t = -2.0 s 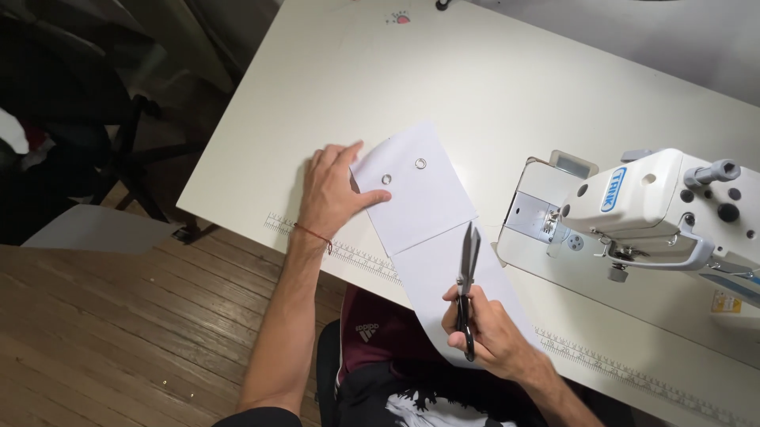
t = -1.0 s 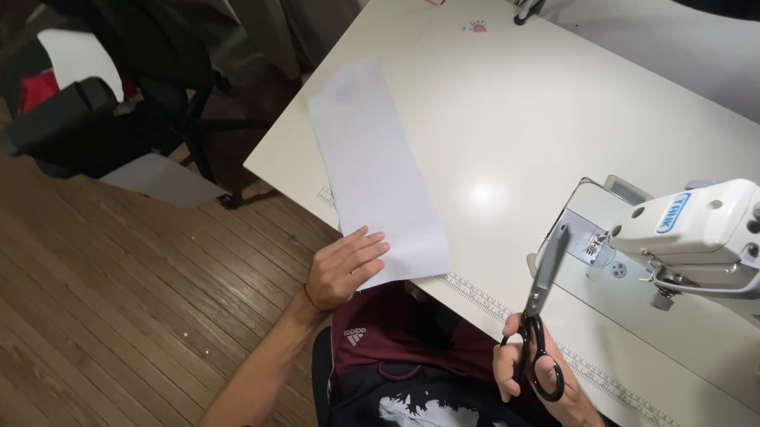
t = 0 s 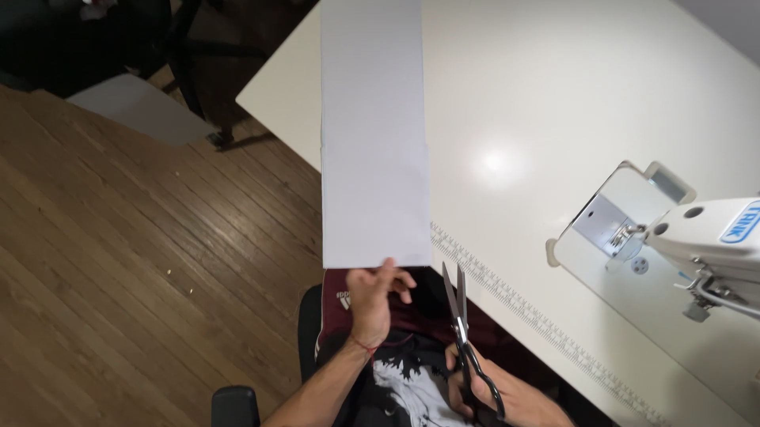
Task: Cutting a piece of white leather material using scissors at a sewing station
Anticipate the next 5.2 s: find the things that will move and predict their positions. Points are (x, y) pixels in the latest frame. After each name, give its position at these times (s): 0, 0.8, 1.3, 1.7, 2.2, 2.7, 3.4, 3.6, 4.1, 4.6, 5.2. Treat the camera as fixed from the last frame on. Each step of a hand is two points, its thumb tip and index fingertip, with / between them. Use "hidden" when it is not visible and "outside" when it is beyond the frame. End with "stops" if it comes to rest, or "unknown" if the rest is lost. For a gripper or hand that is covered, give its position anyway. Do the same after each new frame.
white leather panel with eyelets: (375, 136) (380, 155) (380, 155) (381, 155) (383, 159) (396, 173) (398, 178) (405, 192) (402, 194) (404, 211) (398, 213)
black-handled scissors: (462, 334) (440, 315) (440, 313) (441, 313) (443, 316) (448, 315) stops
left hand: (394, 262)/(395, 294) (431, 266)/(419, 257) (433, 265)/(421, 259) (434, 265)/(426, 264) (428, 268)/(427, 270) (435, 282)/(430, 293) (425, 284)/(430, 296) (430, 297)/(433, 317) (429, 300)/(432, 312) (428, 321)/(429, 342) (425, 323)/(426, 341)
right hand: (472, 381)/(447, 379) (430, 359)/(423, 351) (429, 357)/(423, 349) (428, 357)/(428, 353) (431, 359)/(430, 355) (436, 356)/(433, 355) (436, 354)/(433, 352) (441, 353)/(433, 347) (435, 350)/(435, 352) (439, 351)/(428, 311) (432, 348)/(421, 319)

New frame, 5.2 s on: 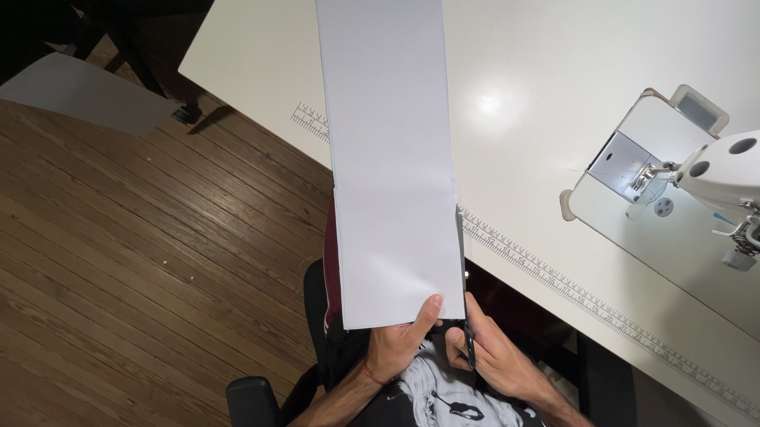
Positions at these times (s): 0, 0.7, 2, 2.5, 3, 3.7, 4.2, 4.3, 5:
white leather panel with eyelets: (394, 183) (399, 186) (410, 180) (418, 171) (413, 159) (385, 160) (372, 172) (366, 174) (336, 155)
black-handled scissors: (464, 285) (468, 284) (470, 265) (478, 255) (523, 262) (598, 149) (588, 174) (583, 180) (497, 207)
thin white leather strip: hidden hidden hidden (515, 229) (479, 217) stops
left hand: (438, 301)/(441, 317) (439, 308)/(440, 330) (440, 312)/(441, 321) (446, 301)/(448, 309) (438, 292)/(437, 301) (377, 290)/(395, 293) (350, 295)/(359, 296) (337, 299)/(326, 279) (258, 138)/(226, 111)
right hand: (449, 329)/(433, 295) (459, 336)/(433, 289) (448, 307)/(433, 276) (458, 294)/(445, 263) (507, 314)/(491, 302) (530, 191)/(547, 180) (523, 207)/(544, 202) (515, 224)/(540, 209) (452, 264)/(460, 210)

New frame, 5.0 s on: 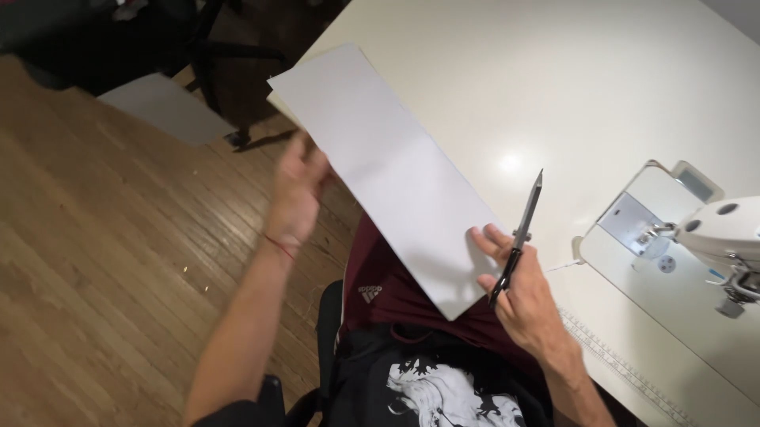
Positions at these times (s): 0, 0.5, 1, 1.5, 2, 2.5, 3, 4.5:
white leather panel with eyelets: (389, 178) (373, 179) (366, 171) (420, 240) (432, 249) stops
black-handled scissors: (520, 237) (587, 212) (573, 165) (478, 275) (479, 290) stops
thin white leather strip: (558, 267) (558, 245) (592, 156) (635, 43) (635, 43) hidden hidden hidden
left hand: (331, 156)/(305, 135) (339, 151)/(322, 128) (340, 163)/(321, 124) (393, 211)/(375, 169) (420, 247)/(399, 189) (423, 254)/(406, 197) (422, 256)/(406, 201) (422, 260)/(407, 206)
right hand: (478, 280)/(486, 239) (578, 259)/(551, 249) (546, 225)/(539, 199) (488, 324)/(458, 289) (470, 344)/(456, 308) (462, 337)/(452, 300) stops

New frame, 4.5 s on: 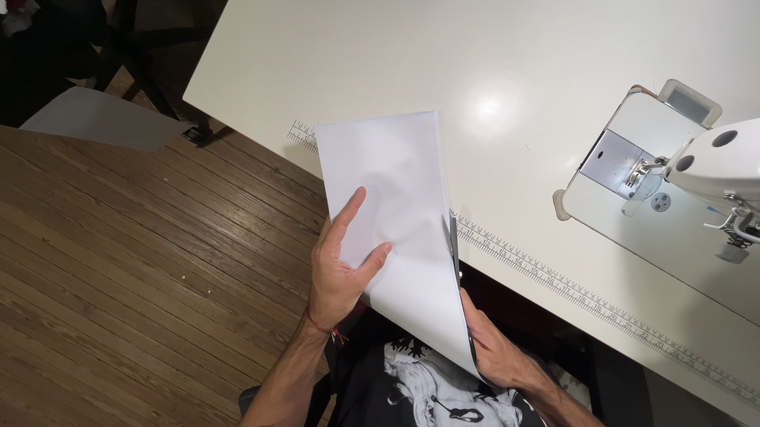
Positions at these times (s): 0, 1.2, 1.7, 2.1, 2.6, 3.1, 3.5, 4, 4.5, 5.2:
white leather panel with eyelets: (398, 240) (397, 239) (403, 249) (401, 249) (407, 257) (406, 259) (411, 268) (407, 268) stops
left hand: (388, 248)/(360, 193) (387, 245)/(361, 193) (392, 260)/(369, 203) (392, 260)/(368, 204) (397, 272)/(376, 215) (396, 274)/(375, 217) (399, 283)/(380, 227) (397, 283)/(375, 227) (399, 290)/(380, 233) (396, 292)/(375, 235)
right hand: (445, 325)/(433, 280) (446, 325)/(431, 288) (446, 321)/(431, 284) (449, 323)/(435, 284) (448, 319)/(436, 280) (450, 321)/(439, 280) (445, 314)/(435, 272) (444, 315)/(435, 271) (445, 309)/(435, 267) (445, 315)/(431, 268)

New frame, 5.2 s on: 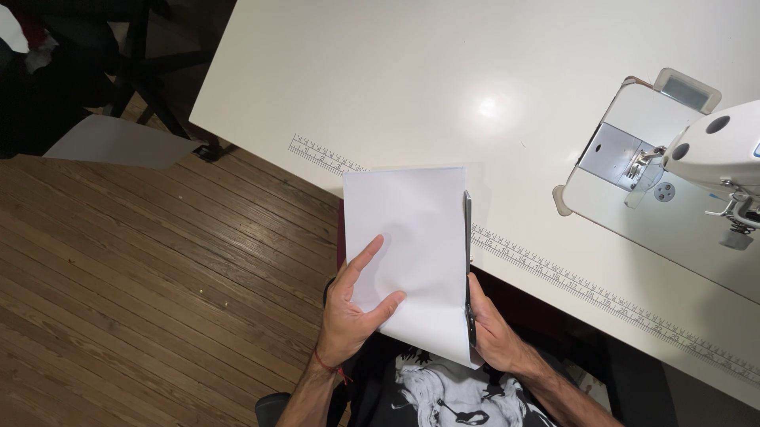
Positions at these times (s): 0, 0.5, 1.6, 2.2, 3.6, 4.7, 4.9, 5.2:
white leather panel with eyelets: (410, 278) (409, 284) (408, 291) (406, 287) (350, 261) (363, 164) (359, 160) (345, 158)
black-handled scissors: (469, 263) (470, 258) (468, 252) (466, 248) (496, 94) (534, 147) (558, 159) (579, 157)
thin white leather strip: hidden hidden hidden hidden (464, 126) outside stops
left hand: (401, 296)/(378, 240) (399, 304)/(377, 247) (400, 311)/(378, 253) (398, 306)/(375, 249) (344, 282)/(310, 226) (345, 177)/(279, 137) (329, 204)/(266, 166) (334, 186)/(286, 152)
right hand: (450, 317)/(437, 270) (451, 315)/(434, 264) (448, 298)/(438, 265) (443, 292)/(434, 269) (481, 131)/(476, 135) (545, 204)/(536, 168) (540, 217)/(558, 176) (555, 219)/(575, 185)

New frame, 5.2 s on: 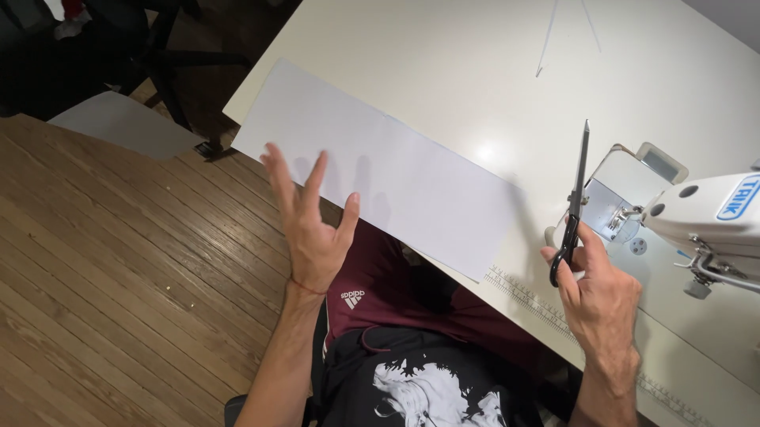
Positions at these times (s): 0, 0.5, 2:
white leather panel with eyelets: (374, 168) (391, 230) (345, 134)
black-handled scissors: (576, 202) (589, 216) (532, 215)
left hand: (358, 192)/(323, 154) (392, 239)/(403, 231) (319, 124)/(308, 93)
right hand: (549, 253)/(569, 225) (561, 258)/(570, 235) (530, 257)/(547, 236)

